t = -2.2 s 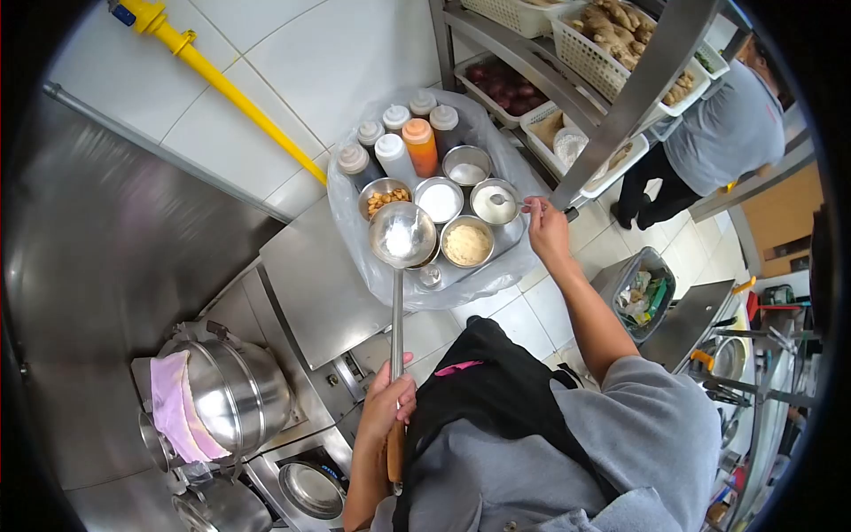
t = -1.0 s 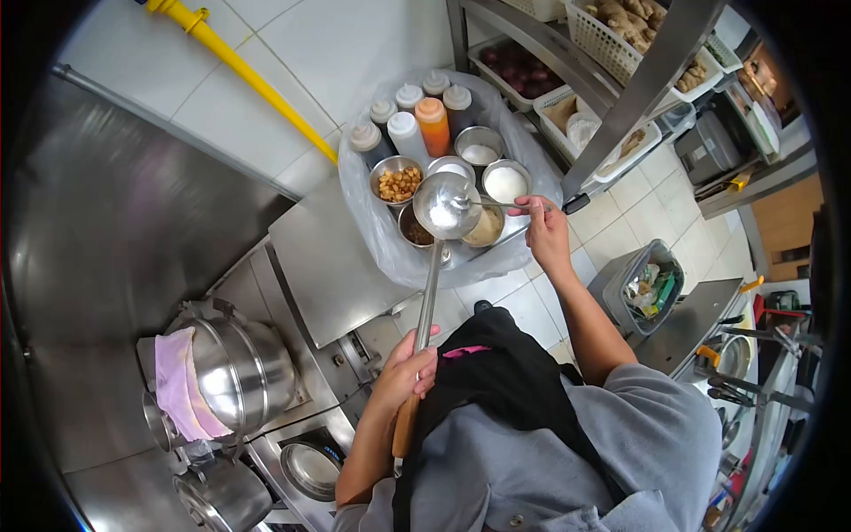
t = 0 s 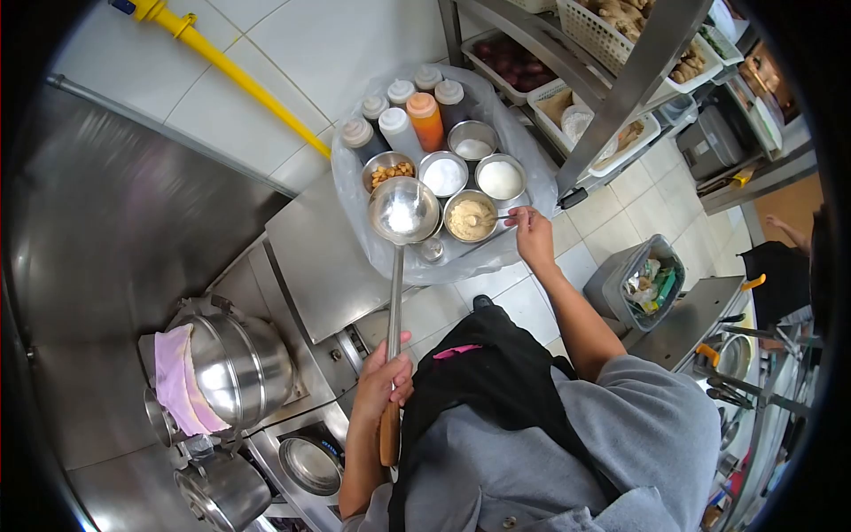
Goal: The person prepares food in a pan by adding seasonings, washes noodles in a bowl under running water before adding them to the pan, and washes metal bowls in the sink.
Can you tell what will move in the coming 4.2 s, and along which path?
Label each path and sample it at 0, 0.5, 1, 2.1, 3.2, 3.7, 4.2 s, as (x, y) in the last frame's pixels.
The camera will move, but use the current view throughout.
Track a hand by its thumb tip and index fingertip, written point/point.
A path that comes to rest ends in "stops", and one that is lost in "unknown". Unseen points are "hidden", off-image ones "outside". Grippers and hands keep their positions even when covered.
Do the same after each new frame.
long steel ladle with wooden handle: (396, 293) (402, 299) (330, 446) (341, 493) (323, 497) (326, 495) (334, 504)
small metal spoon: (495, 218) (463, 198) (482, 209) (481, 217) stops
squeeze bottle of dark sauce: (362, 140) (362, 140) (362, 140) (362, 140) (359, 123) (270, 414) (322, 481)
left hand: (403, 356)/(410, 336) (408, 362)/(412, 341) (360, 481)/(361, 462) (357, 496)/(358, 497) (341, 495)/(335, 498) (338, 501)/(337, 497) (358, 508)/(352, 505)
right hand: (521, 207)/(513, 215) (512, 193)/(499, 202) (502, 198)/(498, 196) (434, 326)/(441, 328) (348, 135)/(367, 100) (278, 409)/(254, 379) (321, 481)/(329, 469)

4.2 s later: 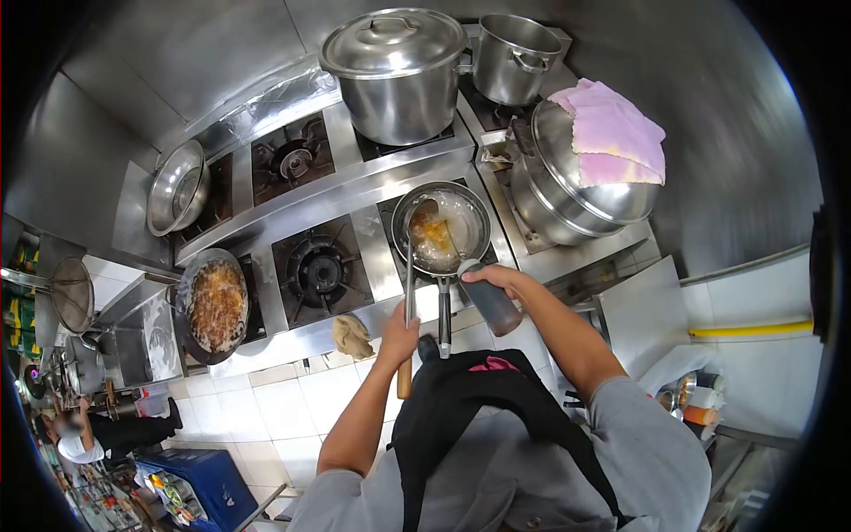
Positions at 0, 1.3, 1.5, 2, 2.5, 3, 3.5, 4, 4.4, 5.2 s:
long steel ladle with wooden handle: (410, 277) (421, 274) (422, 269) (407, 262) (407, 262) (407, 262) (407, 262) (407, 262) (407, 262) (393, 262)
squeeze bottle of dark sauce: (491, 299) (672, 339) (731, 366) (716, 371) (709, 372) stops
small steel bowl: hidden hidden hidden hidden hidden hidden outside (322, 518) (409, 304) (445, 239)
chopped pale meat pieces: hidden hidden hidden hidden hidden hidden outside (326, 508) (414, 296) (443, 242)
left hand: (416, 323)/(410, 306) (403, 308)/(402, 311) (400, 303)/(404, 301) (379, 292)/(377, 271) (391, 443)/(393, 433) (398, 526)/(395, 521) outside (316, 529)/(315, 526) (333, 341)/(320, 320) (378, 334)/(371, 310)
right hand: (464, 278)/(467, 283) (672, 344)/(694, 335) (728, 360)/(742, 368) (716, 362)/(727, 375) (511, 368)/(510, 367) (418, 304)/(412, 305) (398, 372)/(409, 368) (334, 501)/(331, 492) (441, 309)/(444, 308) (468, 235)/(470, 236)

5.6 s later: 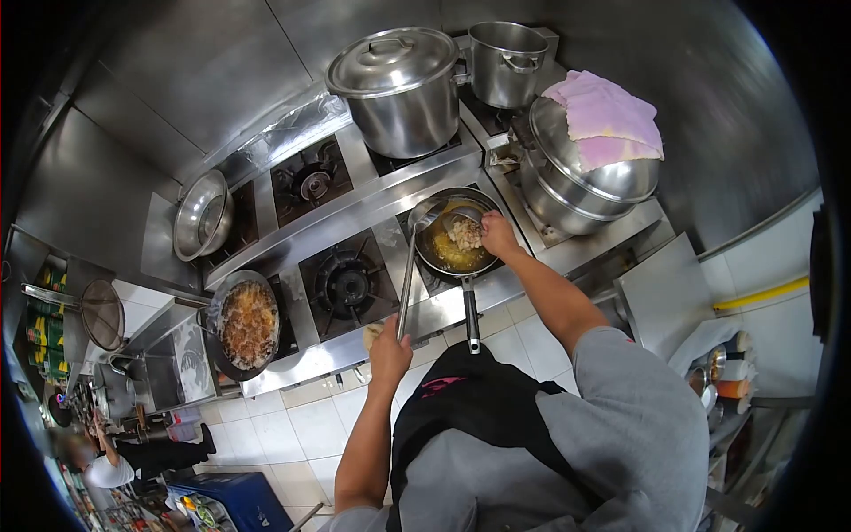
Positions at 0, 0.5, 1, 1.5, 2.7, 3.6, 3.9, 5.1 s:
long steel ladle with wooden handle: (408, 269) (411, 267) (454, 260) (472, 264) (230, 502) (164, 420) (167, 438) (428, 270)
small steel bowl: (464, 226) (489, 209) (538, 238) (550, 242) (466, 243) (500, 277) (506, 266) (553, 233)
left hand: (406, 338)/(396, 317) (414, 330)/(403, 308) (461, 303)/(459, 291) (476, 300)/(473, 296) outside/(246, 529) (171, 421)/(173, 426) (177, 449)/(179, 455) (424, 334)/(416, 304)
right hand: (488, 232)/(484, 226) (510, 228)/(511, 227) (544, 261)/(545, 260) (555, 266)/(557, 265) (488, 259)/(487, 258) (526, 297)/(521, 296) (528, 287)/(522, 287) (563, 256)/(567, 262)

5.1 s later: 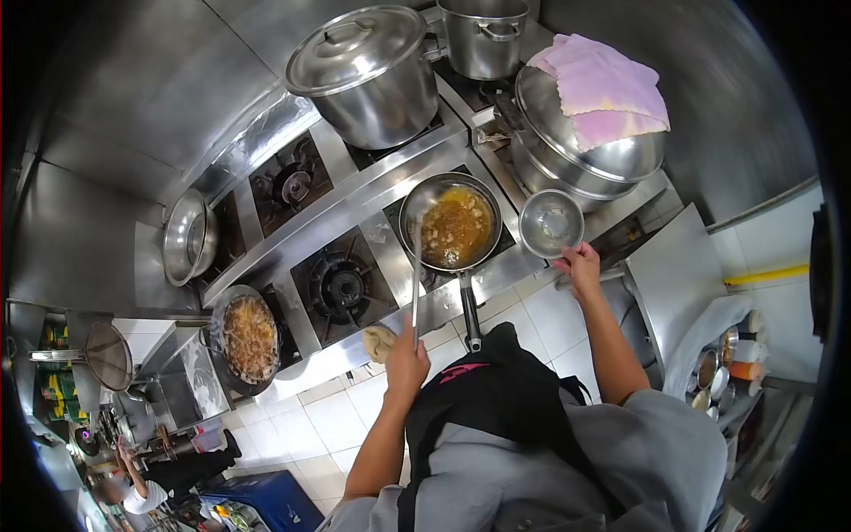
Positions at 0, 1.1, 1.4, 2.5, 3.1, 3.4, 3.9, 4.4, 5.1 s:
long steel ladle with wooden handle: (416, 277) (375, 320) (375, 320) hidden hidden hidden hidden hidden hidden
small steel bowl: (551, 223) (366, 483) outside hidden hidden hidden outside hidden hidden
steel bowl with spring rolls: hidden hidden hidden hidden (452, 492) (452, 492) (452, 492) (451, 484) (462, 517)
left hand: (418, 344)/(407, 314) (383, 493)/(381, 491) outside (447, 505)/(445, 508) (461, 501)/(453, 511) (467, 503)/(453, 510) (461, 501)/(452, 508) (463, 486)/(468, 489) unknown
right hand: (563, 246)/(569, 253) (362, 463)/(365, 459) (376, 484)/(377, 477) (448, 505)/(451, 504) (438, 489)/(439, 485) (435, 485)/(438, 482) outside/(419, 530) outside unknown

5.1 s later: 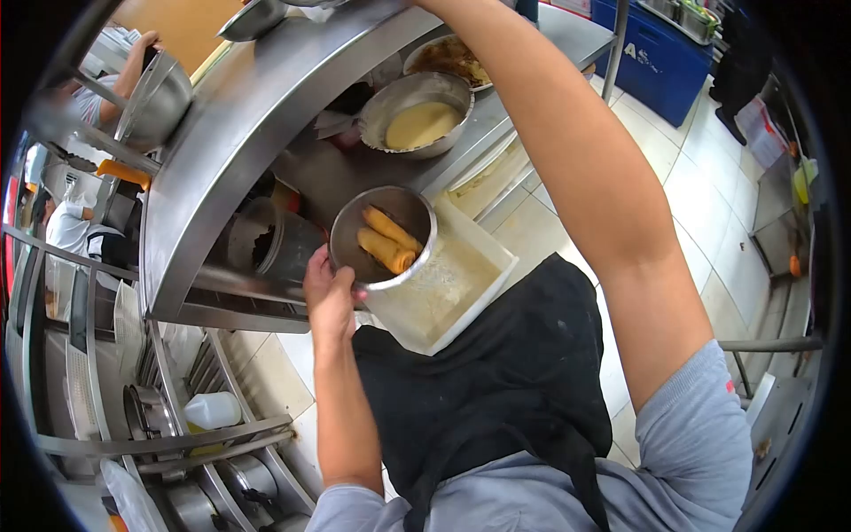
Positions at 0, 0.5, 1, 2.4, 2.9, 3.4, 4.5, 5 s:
small steel bowl: hidden hidden (553, 191) (549, 206) (500, 232) (453, 270) (453, 260) (454, 257)
steel bowl with spring rolls: (384, 217) (325, 171) stops
bunch of thin white noodles: hidden hidden hidden (426, 252) (442, 238) (449, 256) (439, 251) (438, 246)

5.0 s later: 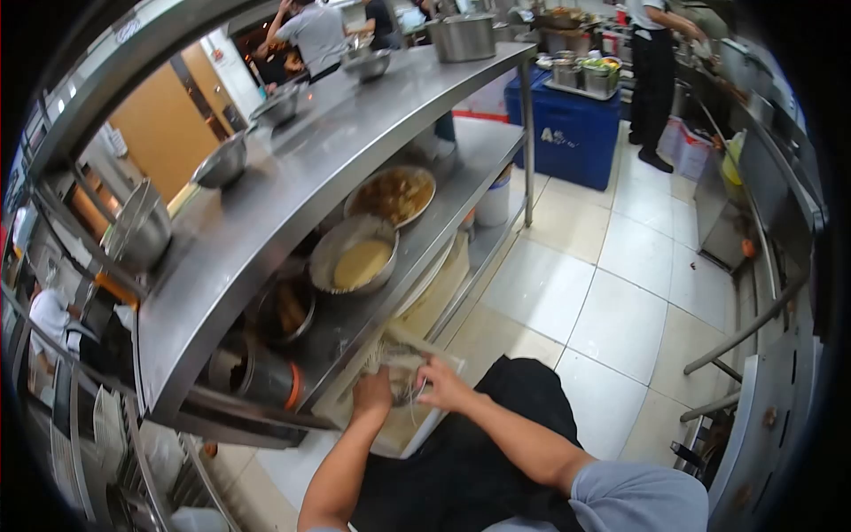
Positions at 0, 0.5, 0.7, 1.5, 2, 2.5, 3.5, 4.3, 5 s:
small steel bowl: (404, 372) (405, 374) (402, 366) (415, 347) (427, 336) (426, 336) (428, 342) (425, 359) (465, 325)
white rectangular plastic tub: (391, 394) (391, 394) (391, 394) (391, 394) (391, 394) (391, 394) (391, 394) (391, 394) (381, 374)
bunch of thin white noodles: (391, 366) (396, 362) (400, 361) (412, 349) (426, 338) (425, 338) (427, 346) (424, 361) (463, 328)
left hand: (384, 383)/(383, 374) (413, 379)/(403, 364) (420, 374)/(404, 354) (398, 365)/(400, 348) (439, 383)/(433, 362) (422, 380)/(419, 372) (391, 414)/(395, 402) (383, 403)/(375, 387) (394, 406)/(364, 362)
right hand: (418, 398)/(422, 383) (416, 399)/(421, 383) (418, 394)/(421, 381) (426, 376)/(437, 362) (440, 364)/(454, 352) (439, 364)/(453, 352) (445, 368)/(454, 355) (441, 388)/(451, 377) (464, 356)/(481, 349)

